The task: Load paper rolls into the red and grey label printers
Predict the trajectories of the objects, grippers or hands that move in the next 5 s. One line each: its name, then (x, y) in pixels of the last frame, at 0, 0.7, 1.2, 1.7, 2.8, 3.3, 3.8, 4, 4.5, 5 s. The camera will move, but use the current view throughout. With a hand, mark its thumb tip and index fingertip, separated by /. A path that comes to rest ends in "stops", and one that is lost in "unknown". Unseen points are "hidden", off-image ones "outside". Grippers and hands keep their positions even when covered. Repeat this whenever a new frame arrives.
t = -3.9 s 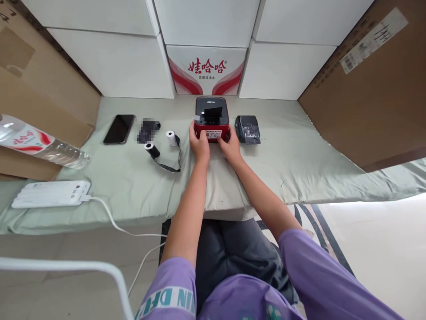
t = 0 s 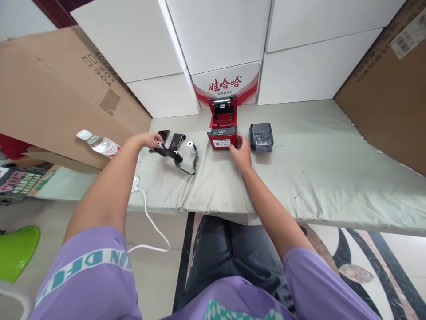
paper roll with black strip: (176, 156) (180, 153) (188, 124) (202, 116) (222, 120) (222, 123) (225, 130) (223, 131) hidden hidden

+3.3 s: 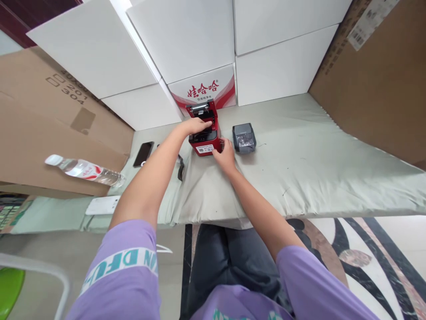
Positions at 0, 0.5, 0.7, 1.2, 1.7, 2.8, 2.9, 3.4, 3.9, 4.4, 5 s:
small grey label printer: (244, 138) (244, 138) (244, 138) (244, 138) (244, 138) (236, 153) (234, 156) (234, 160) (234, 160) (231, 161) (232, 163)
left hand: (212, 127)/(206, 132) (200, 133)/(202, 133) (198, 105)/(200, 105) (201, 122)/(203, 129) (205, 123)/(207, 131) (221, 156)/(223, 145) (221, 157)/(224, 146) (220, 164)/(227, 156) (220, 165)/(227, 158) (218, 166)/(226, 159) (217, 166)/(224, 165)
right hand: (214, 150)/(218, 139) (214, 149)/(219, 139) (215, 149)/(219, 139) (215, 149)/(218, 139) (216, 150)/(219, 139) (229, 164)/(247, 141) (227, 169)/(244, 146) (241, 156)/(244, 149) (242, 153)/(245, 149) (241, 154)/(244, 150) (242, 156)/(240, 155)

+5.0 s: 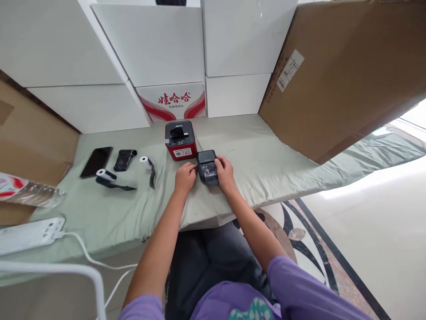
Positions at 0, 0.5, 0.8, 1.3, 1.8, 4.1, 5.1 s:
white paper roll with dark tail: (146, 162) (146, 162) (146, 162) (146, 162) (146, 162) (156, 153) (204, 164)
paper roll with printed black strip: hidden hidden (204, 168) (204, 162) (204, 164) (130, 171) (130, 171)
left hand: (193, 169)/(199, 169) (190, 171)/(192, 176) (191, 169)/(192, 175) (191, 169)/(194, 174) (192, 168)/(196, 174) (194, 164)/(196, 159) (191, 167)/(195, 168)
right hand: (217, 159)/(214, 158) (216, 160)/(211, 159) (214, 161)/(210, 154) (212, 163)/(208, 162) (212, 166)/(207, 162) (157, 156)/(158, 149) (207, 162)/(203, 161)

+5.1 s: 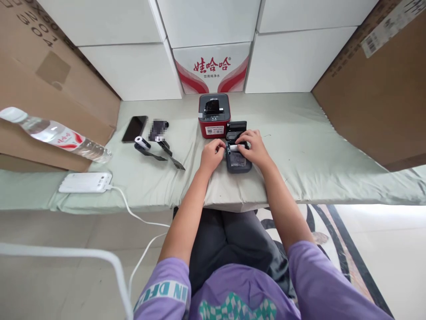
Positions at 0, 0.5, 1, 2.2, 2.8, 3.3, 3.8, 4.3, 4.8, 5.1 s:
red label printer: (214, 116) (214, 116) (214, 116) (214, 116) (214, 116) (214, 116) (219, 116) (222, 140) stops
small grey label printer: (238, 155) (238, 155) (237, 157) (237, 154) (250, 122) stops
left hand: (221, 148)/(225, 150) (233, 157)/(238, 156) (228, 146)/(228, 140) (228, 144)/(230, 138) (213, 133)/(218, 135) (201, 113)/(200, 112) (205, 111)/(209, 114) (205, 143)/(208, 136) (205, 142)/(207, 128) (206, 140)/(209, 123)
right hand: (239, 145)/(236, 144) (248, 129)/(246, 124) (242, 143)/(240, 136) (227, 169)/(250, 148) (241, 129)/(258, 115) (246, 123)/(266, 109) (217, 131)/(233, 111) (222, 159)/(237, 136) (238, 133)/(238, 128) (236, 125)/(230, 121)

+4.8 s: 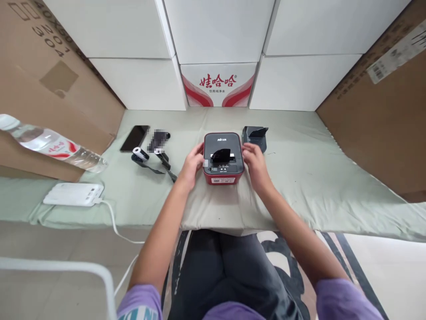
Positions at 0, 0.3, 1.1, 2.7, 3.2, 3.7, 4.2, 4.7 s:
paper roll with black strip: hidden hidden (221, 159) (172, 137) (178, 144) stops
paper roll with printed black strip: (161, 156) (161, 156) (161, 156) (161, 156) (161, 156) (164, 138) (197, 130) (222, 153)
left hand: (206, 159)/(209, 144) (207, 157)/(211, 139) (211, 153)/(204, 136) (176, 138)/(169, 135) (170, 142)/(160, 142) (169, 139)/(164, 131) (202, 136)/(200, 132) (222, 154)/(222, 148)
right hand: (241, 152)/(241, 146) (240, 143)/(234, 137) (244, 142)/(234, 137) stops

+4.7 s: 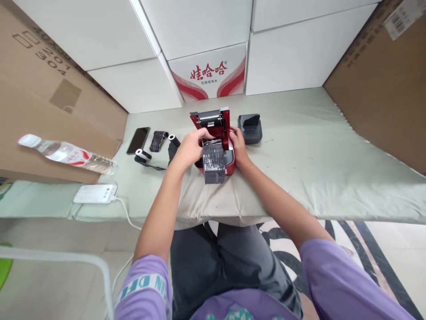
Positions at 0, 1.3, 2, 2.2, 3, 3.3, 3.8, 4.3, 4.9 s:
red label printer: (216, 149) (214, 150) (215, 152) (215, 152) (215, 151) (216, 151) (209, 139) (204, 127) (204, 127)
small grey label printer: (250, 128) (250, 128) (250, 128) (250, 128) (250, 128) (250, 128) (250, 128) (250, 128) (243, 139)
left hand: (213, 147)/(213, 142) (197, 130)/(194, 116) (200, 145)/(199, 123) (186, 130)/(198, 131) (202, 144)/(207, 132) (201, 143)/(205, 129) (199, 147)/(199, 132) (190, 132)/(184, 122) (230, 155)/(232, 132)

